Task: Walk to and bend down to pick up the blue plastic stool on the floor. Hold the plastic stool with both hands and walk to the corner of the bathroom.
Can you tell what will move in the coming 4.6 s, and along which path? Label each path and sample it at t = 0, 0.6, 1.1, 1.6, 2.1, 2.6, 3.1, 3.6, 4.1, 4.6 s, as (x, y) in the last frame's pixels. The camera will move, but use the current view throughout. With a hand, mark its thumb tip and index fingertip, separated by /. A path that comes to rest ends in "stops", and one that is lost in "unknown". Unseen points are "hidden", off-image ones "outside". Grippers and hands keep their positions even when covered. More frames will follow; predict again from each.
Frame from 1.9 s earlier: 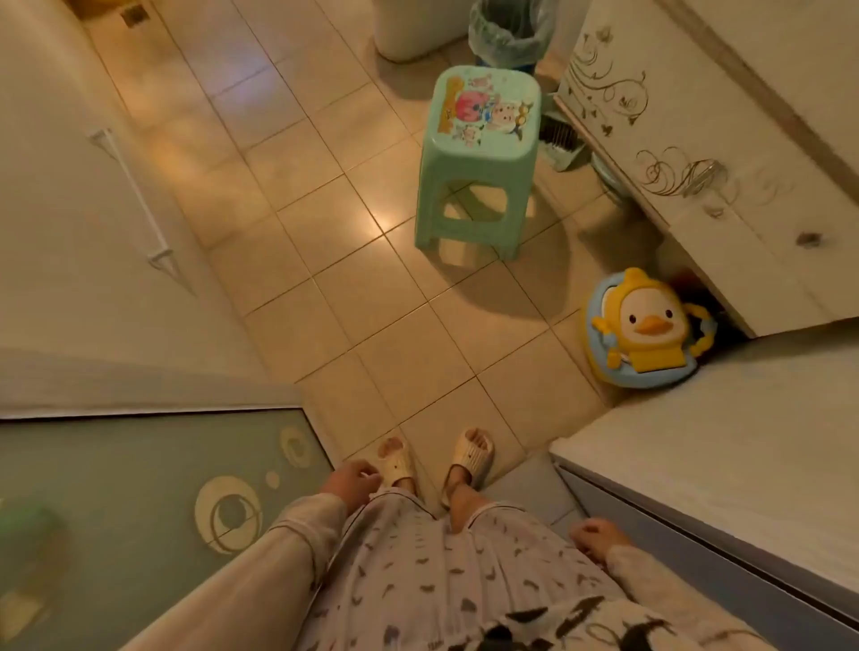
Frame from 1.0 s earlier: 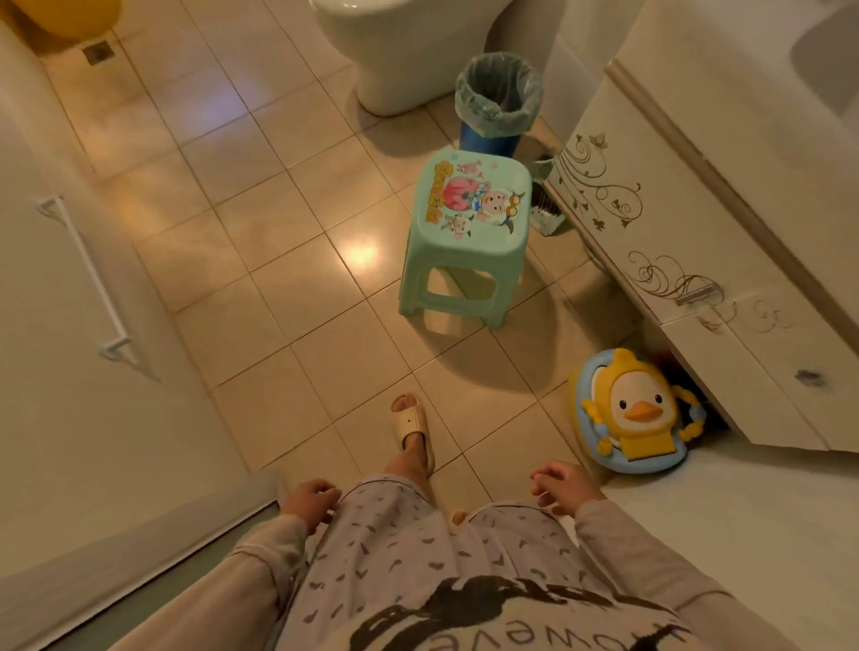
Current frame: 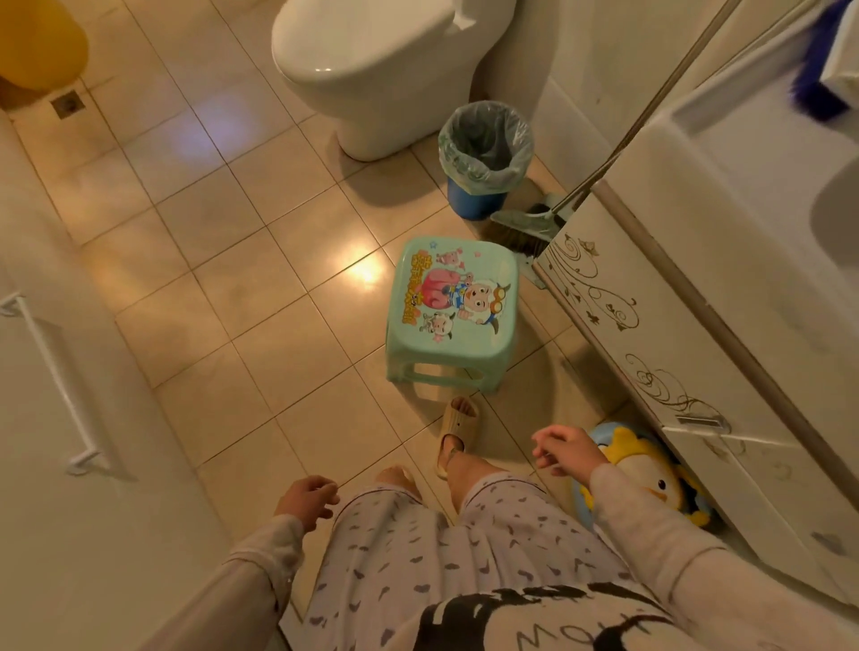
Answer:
mint-blue plastic stool with cartoon print: (454, 295) (454, 295) (454, 295) (456, 290) (449, 302) (416, 308) (295, 286) (163, 264) (91, 202) (48, 112)
left hand: (335, 485)/(340, 488) (390, 380)/(392, 386) (394, 302)/(388, 319) (390, 277)/(399, 294) (391, 285)/(401, 310) (352, 316)/(351, 330) (220, 331)/(228, 339) (85, 309)/(103, 319) (4, 240)/(39, 254) outside/(14, 172)
right hand: (538, 436)/(531, 442) (531, 389)/(536, 397) (518, 324)/(517, 335) (513, 290)/(498, 301) (509, 295)/(495, 312) (479, 296)/(480, 312) (356, 242)/(368, 258) (205, 211)/(245, 229) (145, 157)/(176, 176) (89, 61)/(117, 84)

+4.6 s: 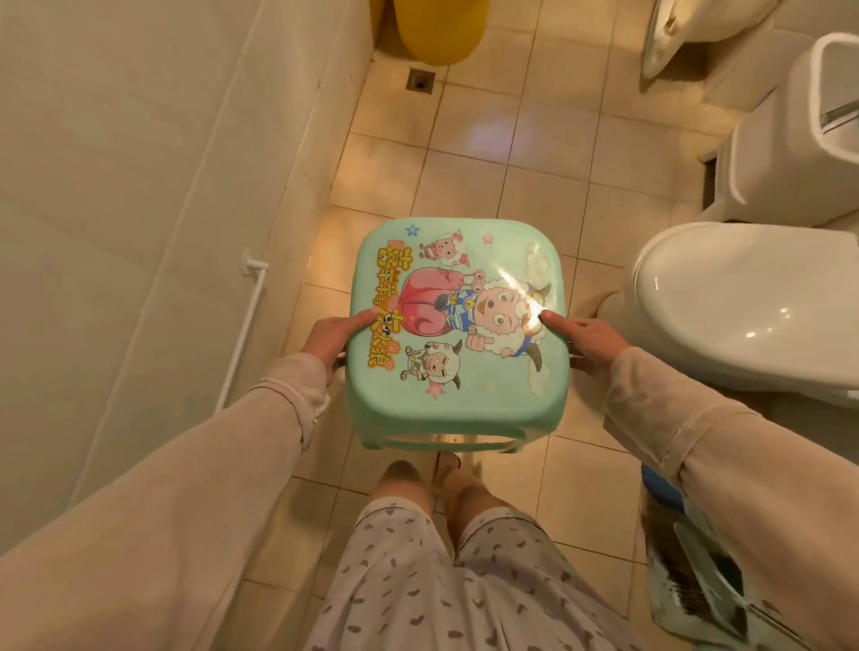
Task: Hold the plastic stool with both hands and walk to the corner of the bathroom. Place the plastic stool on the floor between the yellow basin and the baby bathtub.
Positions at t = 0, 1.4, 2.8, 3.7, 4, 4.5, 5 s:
mint-blue plastic stool with cartoon print: (458, 319) (503, 1) outside outside outside outside outside
left hand: (380, 312)/(377, 323) outside/(429, 12) outside outside outside outside outside
right hand: (536, 312)/(534, 333) (570, 14)/(562, 48) outside outside outside outside outside

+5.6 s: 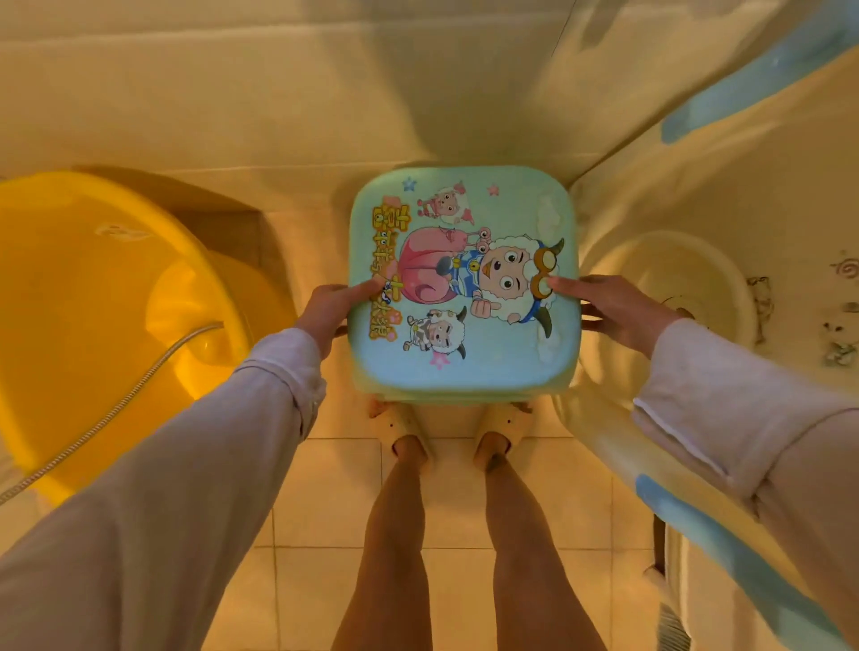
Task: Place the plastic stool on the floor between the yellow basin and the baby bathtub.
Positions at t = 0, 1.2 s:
mint-blue plastic stool with cartoon print: (464, 278) (489, 258)
left hand: (384, 282)/(377, 293) (421, 274)/(404, 264)
right hand: (543, 282)/(545, 288) (563, 275)/(563, 267)

